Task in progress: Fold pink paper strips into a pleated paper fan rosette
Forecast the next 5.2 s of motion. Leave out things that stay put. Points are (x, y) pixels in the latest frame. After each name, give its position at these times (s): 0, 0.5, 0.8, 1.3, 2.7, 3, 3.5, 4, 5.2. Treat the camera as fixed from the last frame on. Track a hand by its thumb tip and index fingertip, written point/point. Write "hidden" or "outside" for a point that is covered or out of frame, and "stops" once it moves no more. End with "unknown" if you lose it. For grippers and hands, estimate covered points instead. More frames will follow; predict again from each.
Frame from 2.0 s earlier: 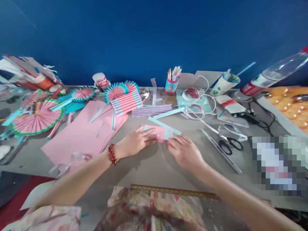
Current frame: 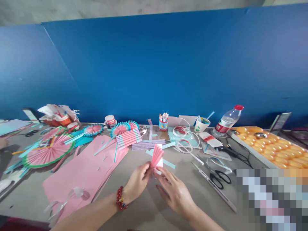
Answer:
pink pleated paper with light blue edges: (156, 158) (157, 168) (154, 171) (154, 172) (152, 169) stops
left hand: (152, 168)/(154, 172) (147, 172)/(152, 169) (146, 178)/(149, 176) (146, 174)/(147, 174) (144, 168)/(143, 169) stops
right hand: (161, 185)/(154, 175) (163, 172)/(160, 171) (165, 181)/(164, 182) (164, 179)/(163, 180) (161, 172)/(160, 173) (161, 172)/(161, 173) (161, 172)/(161, 173) (161, 172)/(160, 173) (165, 172)/(164, 175)

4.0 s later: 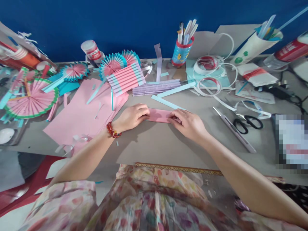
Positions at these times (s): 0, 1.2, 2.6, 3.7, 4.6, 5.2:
left hand: (149, 116)/(148, 118) (150, 116)/(149, 118) (150, 116)/(148, 118) (149, 116)/(148, 118) (149, 122)/(154, 121) (145, 134)/(155, 125)
right hand: (170, 119)/(170, 120) (177, 119)/(175, 121) (177, 119)/(175, 121) (177, 119)/(174, 121) (179, 127)/(170, 123) (178, 131)/(171, 120)

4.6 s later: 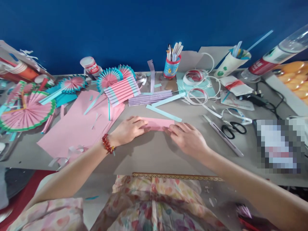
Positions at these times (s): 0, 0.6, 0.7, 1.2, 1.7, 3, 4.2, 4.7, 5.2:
pink pleated paper with light blue edges: (158, 124) (157, 123) (157, 124) (157, 123) (157, 122) (149, 122) (162, 133) (160, 131) (160, 129)
left hand: (145, 131)/(150, 130) (141, 143)/(150, 134) (141, 142)/(150, 134) (146, 144)/(151, 133) (159, 160)/(162, 133) (141, 129)/(147, 127) (150, 133)/(151, 134) (150, 127)/(149, 129) (147, 126)/(146, 127)
right hand: (174, 135)/(164, 131) (172, 139)/(165, 128) (172, 138)/(165, 129) (171, 141)/(166, 130) (171, 140)/(168, 129) (163, 139)/(159, 128) (179, 137)/(174, 138) (174, 131)/(175, 133) (173, 131)/(175, 132)

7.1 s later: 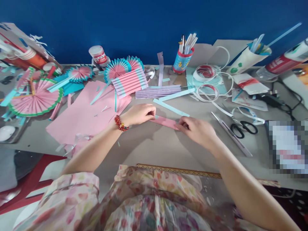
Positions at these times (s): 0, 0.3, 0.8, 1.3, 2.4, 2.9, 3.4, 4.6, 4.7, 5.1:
left hand: (152, 116)/(152, 119) (152, 117)/(151, 118) (155, 117)/(152, 118) (155, 117)/(152, 118) (154, 116)/(152, 118) (154, 117)/(154, 118) (157, 125)/(168, 124) (150, 134)/(157, 118) (149, 133)/(157, 118) (146, 120)/(153, 118)
right hand: (178, 124)/(181, 127) (178, 125)/(181, 128) (181, 125)/(183, 128) (180, 126)/(183, 128) (179, 126)/(182, 128) (180, 126)/(180, 126) (180, 129)/(169, 124) (184, 137)/(179, 128) (185, 136)/(178, 128) (188, 130)/(179, 129)

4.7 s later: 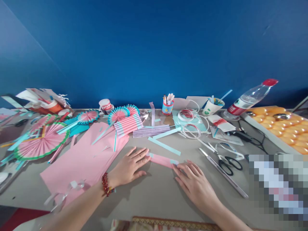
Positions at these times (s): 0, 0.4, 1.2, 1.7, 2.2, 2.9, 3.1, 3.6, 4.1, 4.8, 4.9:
pink pleated paper with light blue edges: (162, 160) (161, 161) (165, 163) (164, 163) (164, 154) (165, 160) (166, 163) (161, 161) (162, 165) (163, 169) (163, 169)
left hand: (146, 174)/(152, 158) (143, 160)/(149, 158) (149, 158)/(156, 159) (150, 161)/(156, 161) (155, 159)/(156, 155) (166, 165)/(166, 161) (170, 174)/(166, 163) (159, 170)/(161, 166) (151, 165)/(152, 167) (148, 172)/(154, 171) (149, 173)/(156, 171)
right hand: (179, 177)/(172, 167) (181, 170)/(173, 169) (178, 168)/(175, 167) (177, 168)/(172, 162) (182, 167)/(186, 159) (164, 177)/(165, 160) (171, 170)/(164, 159) (167, 165)/(165, 165) (172, 168)/(167, 165) (180, 175)/(174, 174) (179, 175)/(173, 173)

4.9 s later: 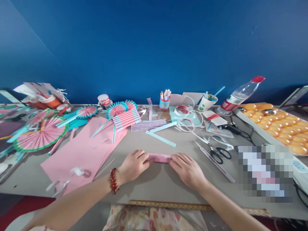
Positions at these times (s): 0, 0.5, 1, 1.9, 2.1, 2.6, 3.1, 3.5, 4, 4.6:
left hand: (146, 162)/(152, 160) (145, 162)/(147, 163) (147, 155)/(148, 156) (145, 151)/(146, 155) (145, 151)/(146, 155) (143, 150)/(146, 153) (143, 150)/(146, 153) (145, 151)/(146, 153) (146, 151)/(148, 153) (145, 153)/(150, 155)
right hand: (173, 163)/(168, 162) (169, 163)/(165, 164) (166, 157)/(164, 159) (165, 155)/(165, 156) stops

